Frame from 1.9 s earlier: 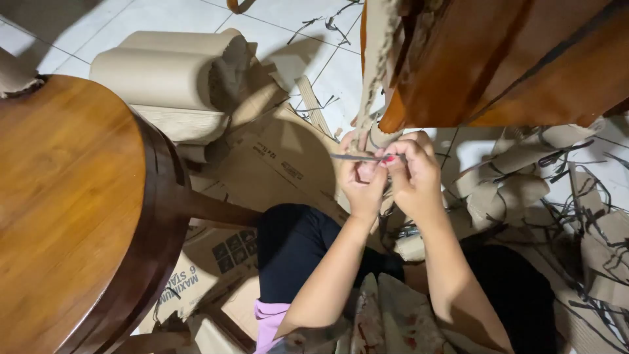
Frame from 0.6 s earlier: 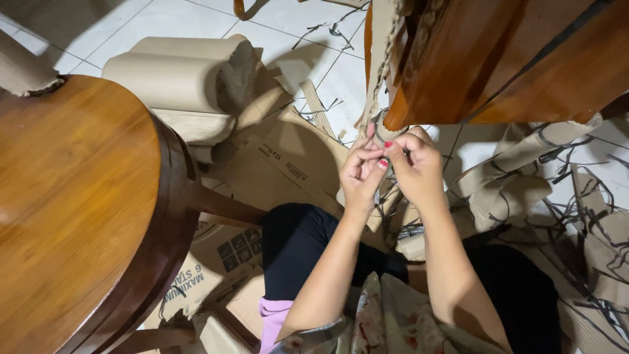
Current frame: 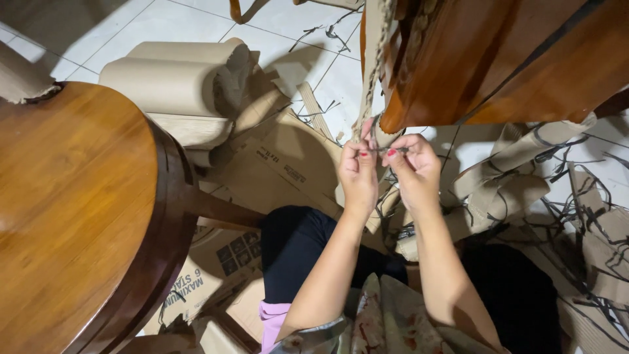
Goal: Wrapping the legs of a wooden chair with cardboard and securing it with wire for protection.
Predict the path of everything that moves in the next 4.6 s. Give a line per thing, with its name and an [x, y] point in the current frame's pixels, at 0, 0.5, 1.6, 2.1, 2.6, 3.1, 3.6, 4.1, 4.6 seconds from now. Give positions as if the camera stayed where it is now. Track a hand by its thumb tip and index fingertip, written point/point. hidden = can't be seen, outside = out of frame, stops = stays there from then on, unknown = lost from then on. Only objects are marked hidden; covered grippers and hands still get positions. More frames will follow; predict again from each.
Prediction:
dark grey tie strip: [379, 148] [377, 149] [383, 155] [384, 149] [381, 150] [383, 148] [380, 149] [391, 157] [376, 167]
left hand: [361, 145]/[365, 148] [356, 146]/[359, 137] [351, 147]/[352, 139] [347, 122]/[341, 130] [363, 151]/[362, 142] [349, 145]/[326, 135] [379, 153]/[366, 142] [384, 149]/[385, 150] [391, 159]/[392, 154]
right hand: [390, 149]/[392, 146] [392, 141]/[402, 120] [431, 156]/[415, 164] [409, 169]/[412, 178] [394, 157]/[400, 165] [397, 158]/[403, 166] [395, 160]/[400, 169] [411, 163]/[410, 176] [379, 165]/[378, 167]

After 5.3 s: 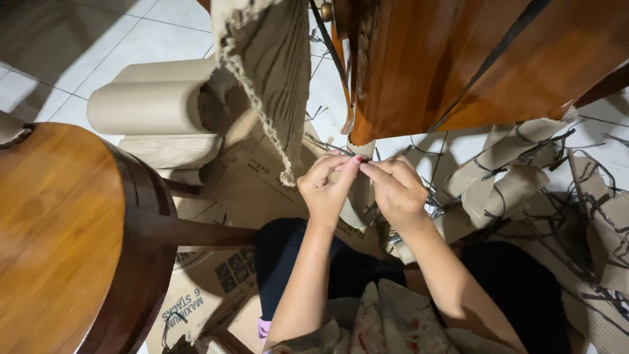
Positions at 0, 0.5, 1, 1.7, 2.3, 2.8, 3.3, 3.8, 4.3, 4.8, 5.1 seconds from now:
dark grey tie strip: [358, 159] [355, 158] [354, 163] [353, 163] [349, 170] [358, 164] [346, 165] stops
left hand: [361, 159]/[353, 158] [359, 166]/[353, 161] [349, 163]/[330, 158] [351, 171]/[329, 153] [340, 181]/[314, 171] [330, 164]/[316, 172] [343, 206]/[337, 210] [386, 240]/[383, 233] [380, 238]/[375, 223] [387, 243]/[387, 231] [386, 245]/[385, 231]
right hand: [370, 165]/[359, 167] [376, 161]/[362, 163] [363, 161]/[358, 164] [359, 167]/[359, 168] [353, 174]/[354, 170] [381, 160]/[382, 165] [417, 229]/[416, 226] [391, 230]/[385, 214] [393, 226]/[395, 225] [390, 234]/[397, 217] [393, 245]/[395, 237]

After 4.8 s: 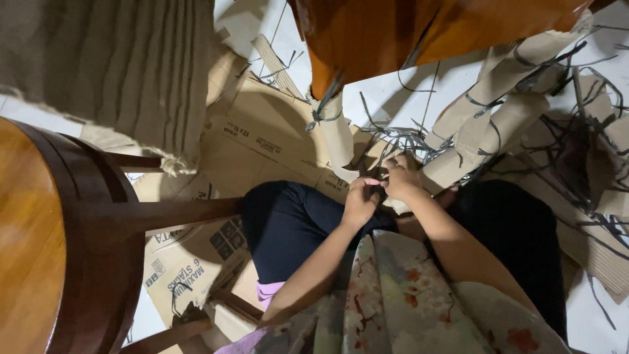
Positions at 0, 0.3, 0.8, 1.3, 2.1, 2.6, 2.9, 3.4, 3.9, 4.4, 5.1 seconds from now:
dark grey tie strip: [379, 179] [381, 182] [383, 177] [379, 159] [400, 103] [351, 115] [352, 116] [354, 112] [359, 142] [360, 148] [345, 155]
left hand: [378, 194]/[377, 181] [377, 195]/[375, 181] [378, 186]/[389, 175] [350, 165]/[362, 175] [308, 160]/[309, 153] [315, 101]/[326, 94] [326, 113]/[328, 102] [321, 105]/[324, 99] [304, 162]/[304, 164] [348, 154]/[357, 154] [344, 156]/[344, 151]
right hand: [381, 183]/[388, 164] [386, 193]/[387, 185] [388, 169]/[383, 165] [404, 153]/[402, 153] [414, 106]/[414, 103] [352, 116]/[362, 123] [359, 123]/[360, 123] [355, 113]/[349, 105] [373, 144]/[369, 138] [376, 163]/[366, 164] [347, 160]/[346, 155]

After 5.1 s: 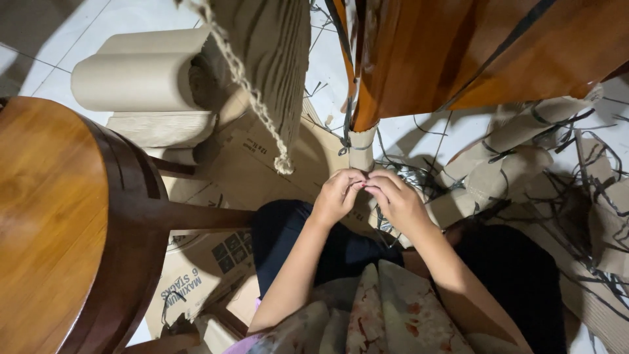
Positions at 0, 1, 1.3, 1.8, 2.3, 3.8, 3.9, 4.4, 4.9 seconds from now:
dark grey tie strip: [366, 182] [354, 191] [354, 190] [343, 187] [347, 173] [362, 176] [363, 180] [354, 179] [353, 173]
left hand: [365, 182]/[366, 178] [353, 192]/[357, 192] [352, 194]/[355, 195] [330, 177]/[333, 184] [321, 157]/[316, 161] [354, 173]/[346, 175] [359, 176]/[349, 176] [353, 179]/[355, 177] [349, 173]/[349, 179]
right hand: [368, 187]/[367, 182] [360, 193]/[357, 193] [360, 194]/[358, 194] [349, 210]/[350, 216] [379, 188]/[379, 192] [382, 183]/[384, 190] [376, 194]/[379, 203] [356, 184]/[350, 168] [364, 179]/[355, 180]

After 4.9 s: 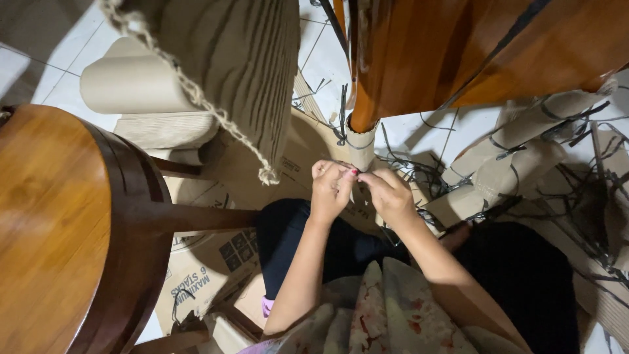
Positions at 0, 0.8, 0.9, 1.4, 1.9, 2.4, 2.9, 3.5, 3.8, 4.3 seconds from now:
dark grey tie strip: hidden hidden hidden hidden hidden hidden [391, 220] [397, 199] [406, 191] [406, 192]
left hand: [353, 171]/[353, 177] [358, 178]/[329, 163] [355, 178]/[330, 162] [353, 180]/[332, 167] [342, 178]/[324, 182] [339, 181]/[334, 186] [392, 240]/[389, 235] [392, 234]/[395, 228] [390, 215]/[391, 202] [406, 196]/[408, 192]
right hand: [368, 176]/[359, 178] [367, 173]/[361, 174] [366, 172]/[360, 174] [363, 176]/[358, 179] [370, 175]/[362, 179] [412, 183]/[408, 181] [379, 203]/[384, 199] [410, 187]/[407, 184] [423, 185]/[417, 180] [405, 182]/[398, 179]

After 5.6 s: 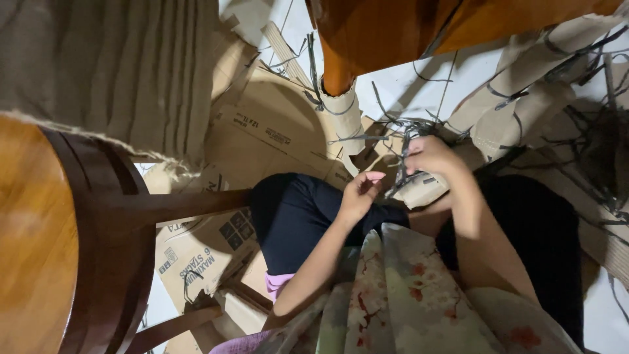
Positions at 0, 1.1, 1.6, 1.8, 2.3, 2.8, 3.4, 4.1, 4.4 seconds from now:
dark grey tie strip: [403, 165] [410, 161] [399, 157] [394, 140] [397, 123] [370, 131] [362, 160] [362, 160] [363, 153]
left hand: [381, 184]/[383, 175] [410, 165]/[405, 160] [395, 161]/[395, 159] [393, 172]/[393, 161] [319, 150]/[318, 140] [342, 136]/[344, 131] [345, 170]/[345, 168] [362, 162]/[360, 163] [360, 165]/[358, 166]
right hand: [406, 163]/[405, 158] [428, 189]/[417, 180] [411, 160]/[403, 156] [421, 141]/[414, 137] [428, 122]/[421, 114] [381, 129]/[376, 124] [376, 150]/[371, 148] [362, 172]/[375, 171] [372, 154]/[374, 150]

